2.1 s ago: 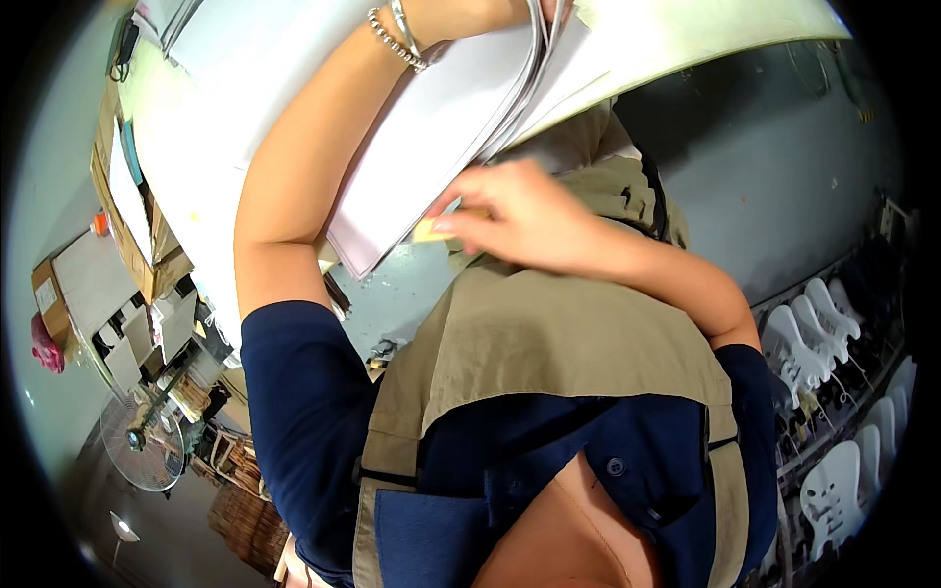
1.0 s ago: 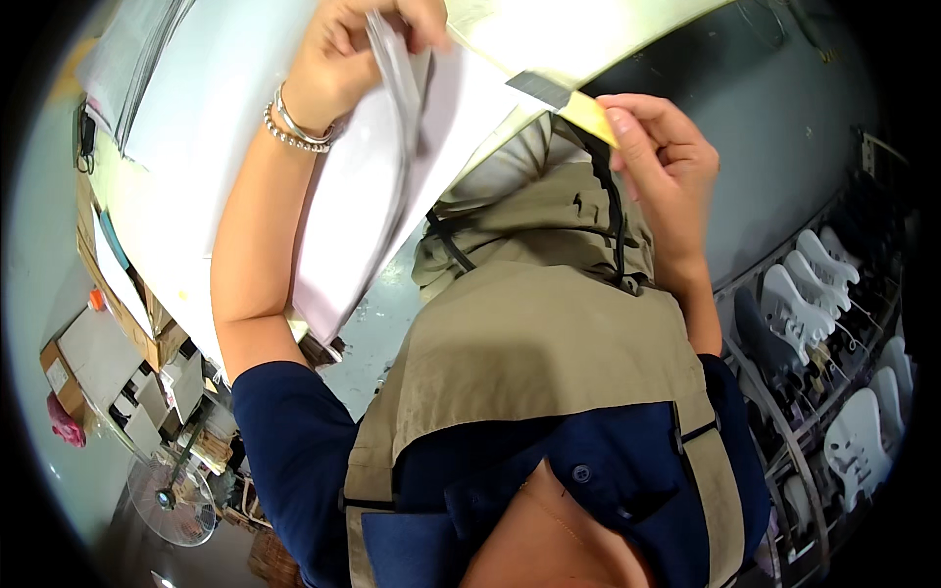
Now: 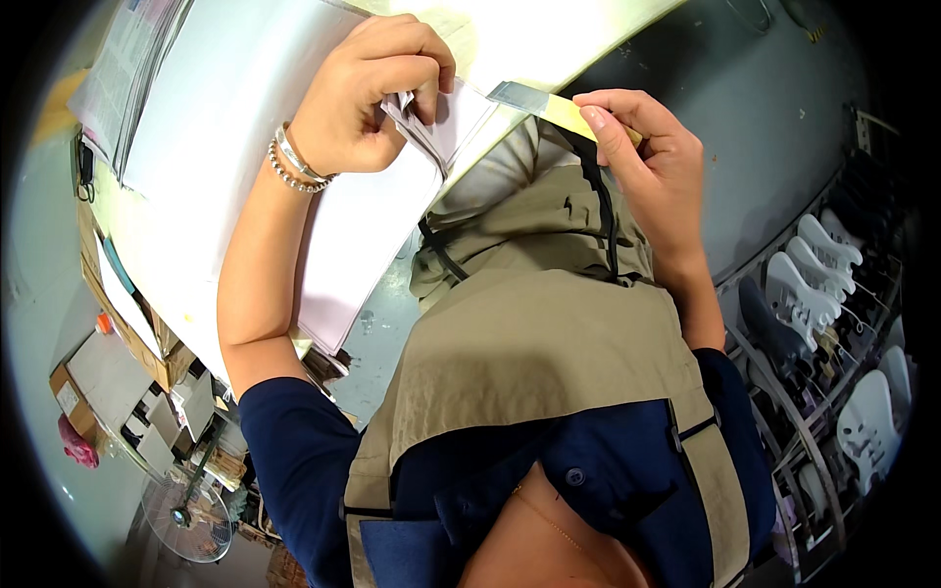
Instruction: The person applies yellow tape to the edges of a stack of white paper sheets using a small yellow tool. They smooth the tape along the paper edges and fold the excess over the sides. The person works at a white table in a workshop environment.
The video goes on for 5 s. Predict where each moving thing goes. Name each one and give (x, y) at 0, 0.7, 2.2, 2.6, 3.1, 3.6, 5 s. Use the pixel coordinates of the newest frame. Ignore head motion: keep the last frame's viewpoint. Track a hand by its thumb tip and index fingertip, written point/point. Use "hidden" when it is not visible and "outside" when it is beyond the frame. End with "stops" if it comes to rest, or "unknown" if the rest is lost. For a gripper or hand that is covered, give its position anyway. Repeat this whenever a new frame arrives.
yellow utility knife: (563, 113) (559, 116) hidden (557, 117) (555, 117) (488, 40) (468, 58)
left hand: (383, 124)/(401, 110) (374, 126)/(403, 107) (393, 128)/(401, 103) (389, 119)/(399, 95) (386, 108)/(412, 94) (388, 120)/(393, 96) (394, 129)/(385, 102)

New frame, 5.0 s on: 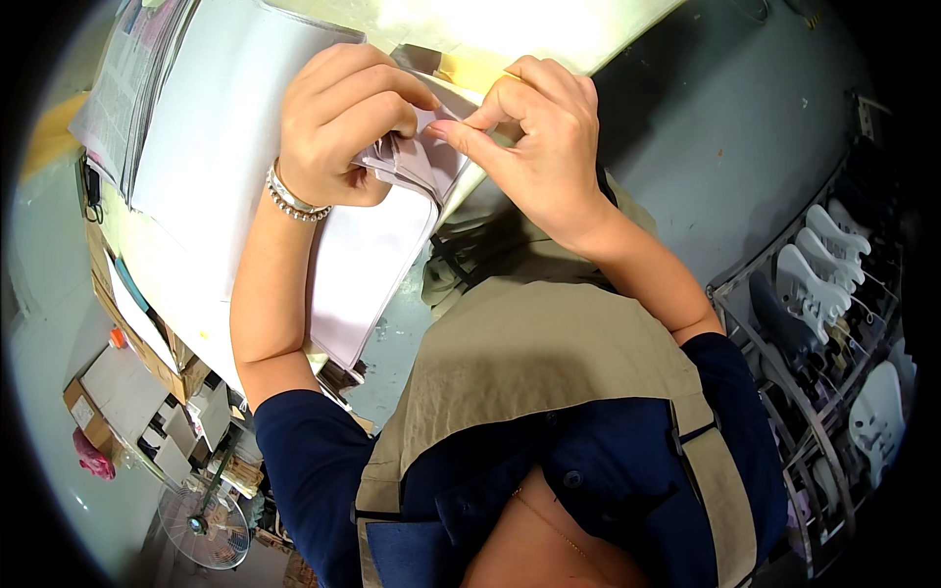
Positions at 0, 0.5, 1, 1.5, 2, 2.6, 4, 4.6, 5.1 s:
yellow utility knife: (468, 73) (468, 73) (520, 60) (561, 67) (566, 83) (539, 73) (398, 346) (570, 127) (574, 134)
stack of white paper sheets: (370, 235) (372, 235) (380, 233) (384, 230) (384, 230) (383, 231) (354, 249) (365, 241) (371, 237)
left hand: (398, 150)/(387, 125) (388, 137)/(392, 126) (398, 137)/(430, 118) (403, 139)/(434, 115) (392, 141)/(424, 122) (395, 133)/(432, 116) (401, 97)/(381, 96) (392, 121)/(409, 113) (397, 152)/(386, 131)
right hand: (441, 140)/(482, 134) (441, 140)/(480, 132) (508, 106)/(531, 101) (591, 74)/(574, 55) (596, 68)/(574, 59) (541, 51)/(533, 61) (399, 344)/(397, 336) (599, 127)/(585, 118) (599, 131)/(584, 123)

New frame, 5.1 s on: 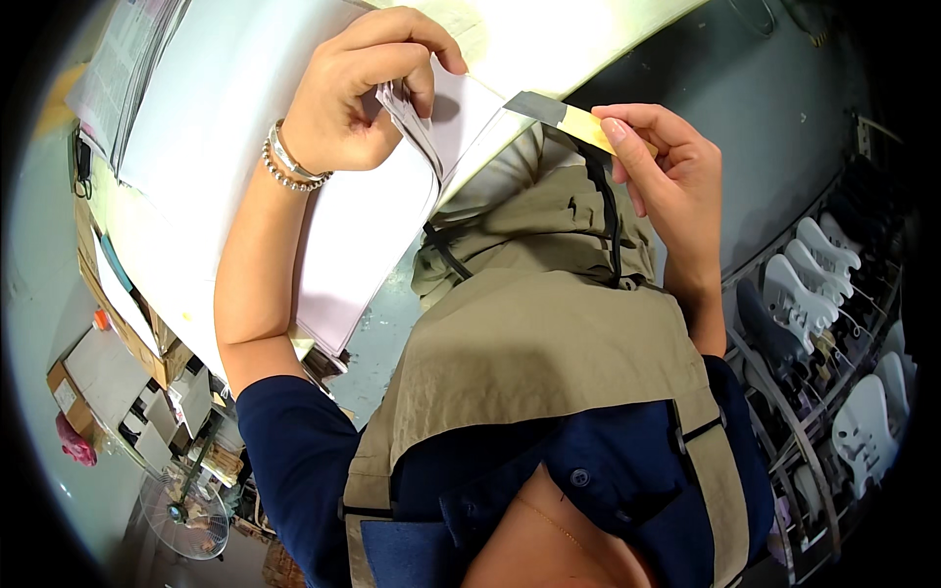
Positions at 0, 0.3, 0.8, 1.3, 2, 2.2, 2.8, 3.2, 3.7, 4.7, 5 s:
yellow utility knife: (582, 125) (561, 125) (562, 128) (562, 129) (561, 129) (571, 115) (537, 63) (531, 72) (451, 231) (409, 239) (359, 341)
stack of white paper sheets: (368, 216) (368, 216) (372, 212) (372, 212) (372, 213) (371, 214) (374, 212) (374, 214) (358, 222) (344, 231) (323, 235)
left hand: (402, 129)/(390, 108) (374, 115)/(404, 99) (377, 114)/(401, 99) (378, 113)/(409, 104) (375, 119)/(410, 105) (387, 129)/(409, 103) (398, 112)/(420, 100) (391, 113)/(426, 97) (399, 79)/(414, 86) (397, 48)/(383, 59) (313, 36)/(338, 30)
right hand: (608, 123)/(592, 116) (593, 131)/(577, 118) (592, 135)/(575, 117) (591, 132)/(575, 118) (588, 132)/(572, 118) (599, 117)/(584, 105) (532, 44)/(534, 59) (527, 62)/(523, 71) (456, 215)/(458, 218) (407, 229)/(411, 231) (367, 332)/(368, 329)

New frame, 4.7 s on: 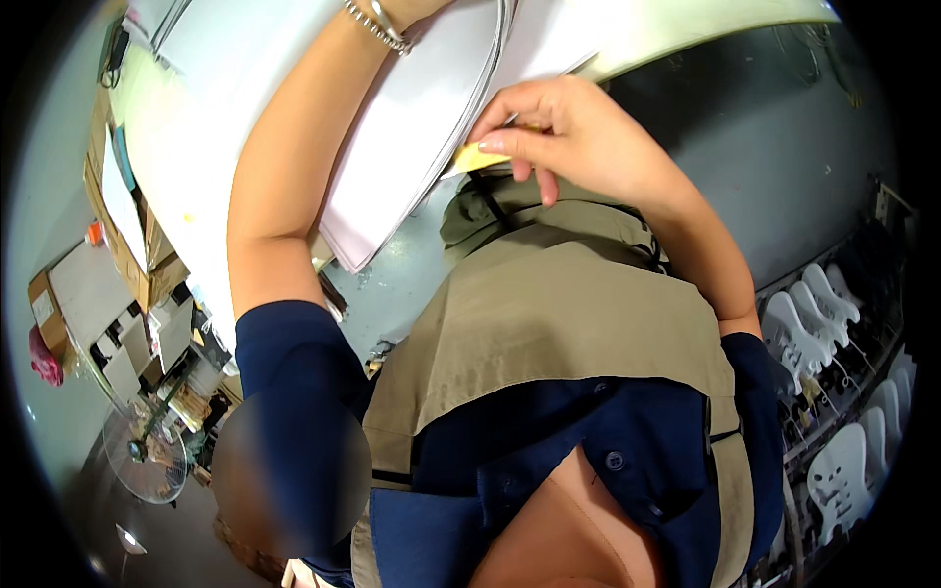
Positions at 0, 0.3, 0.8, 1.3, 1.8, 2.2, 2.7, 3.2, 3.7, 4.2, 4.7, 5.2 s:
yellow utility knife: (479, 156) (384, 266) (655, 104) (626, 93) (647, 72) (653, 77) (654, 77) (655, 75) (654, 76) (664, 74) (602, 7) (571, 4)
stack of white paper sheets: (413, 129) (390, 127) (432, 125) (449, 115) (453, 113) (453, 117) (455, 118) (454, 117) (456, 117) (456, 115) (447, 112) (438, 113)
left hand: outside outside (528, 12)/(509, 19) (509, 26)/(515, 27) (501, 30)/(524, 29) (505, 36)/(529, 30) (505, 34)/(532, 29) (510, 35)/(529, 29) (511, 38)/(530, 28) (503, 40)/(527, 25) (483, 26)/(516, 17) (483, 32)/(509, 9)
right hand: (483, 142)/(480, 150) (397, 257)/(396, 256) (676, 110)/(659, 99) (658, 100)/(643, 85) (684, 89)/(671, 78) (680, 87)/(666, 76) (679, 87)/(667, 76) (680, 87)/(670, 77) (679, 88)/(670, 79) (694, 87)/(681, 71) (561, 54)/(577, 40) (545, 40)/(562, 44)

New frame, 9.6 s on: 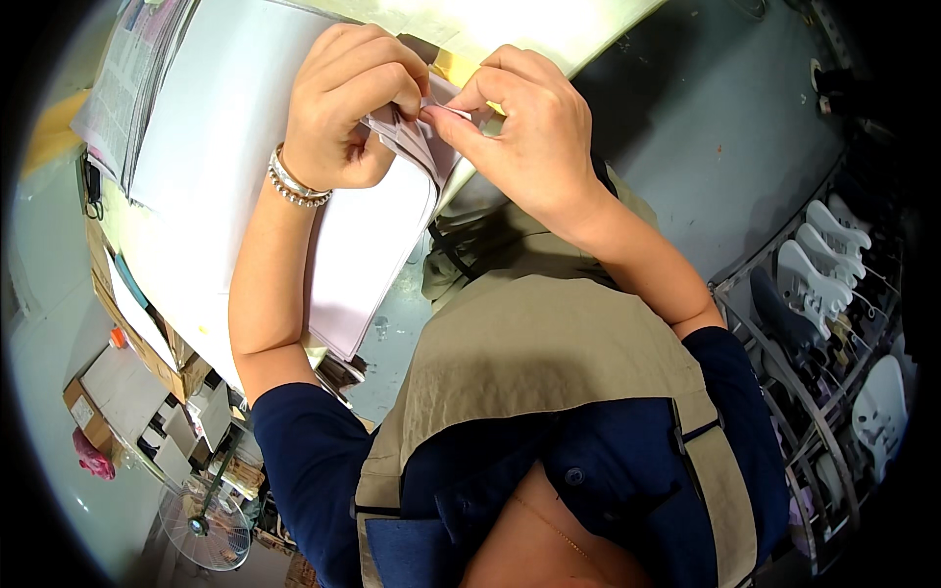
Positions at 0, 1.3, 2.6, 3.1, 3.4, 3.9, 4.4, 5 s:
yellow utility knife: (459, 69) hidden (458, 70) (466, 72) (474, 71) (466, 90) (468, 88) (482, 79)
left hand: (369, 134)/(389, 111) (372, 132)/(389, 111) (373, 129)/(389, 109) (371, 124)/(391, 101) (355, 123)/(402, 82) (379, 131)/(420, 77) (395, 155)/(425, 90) (394, 153)/(448, 92)

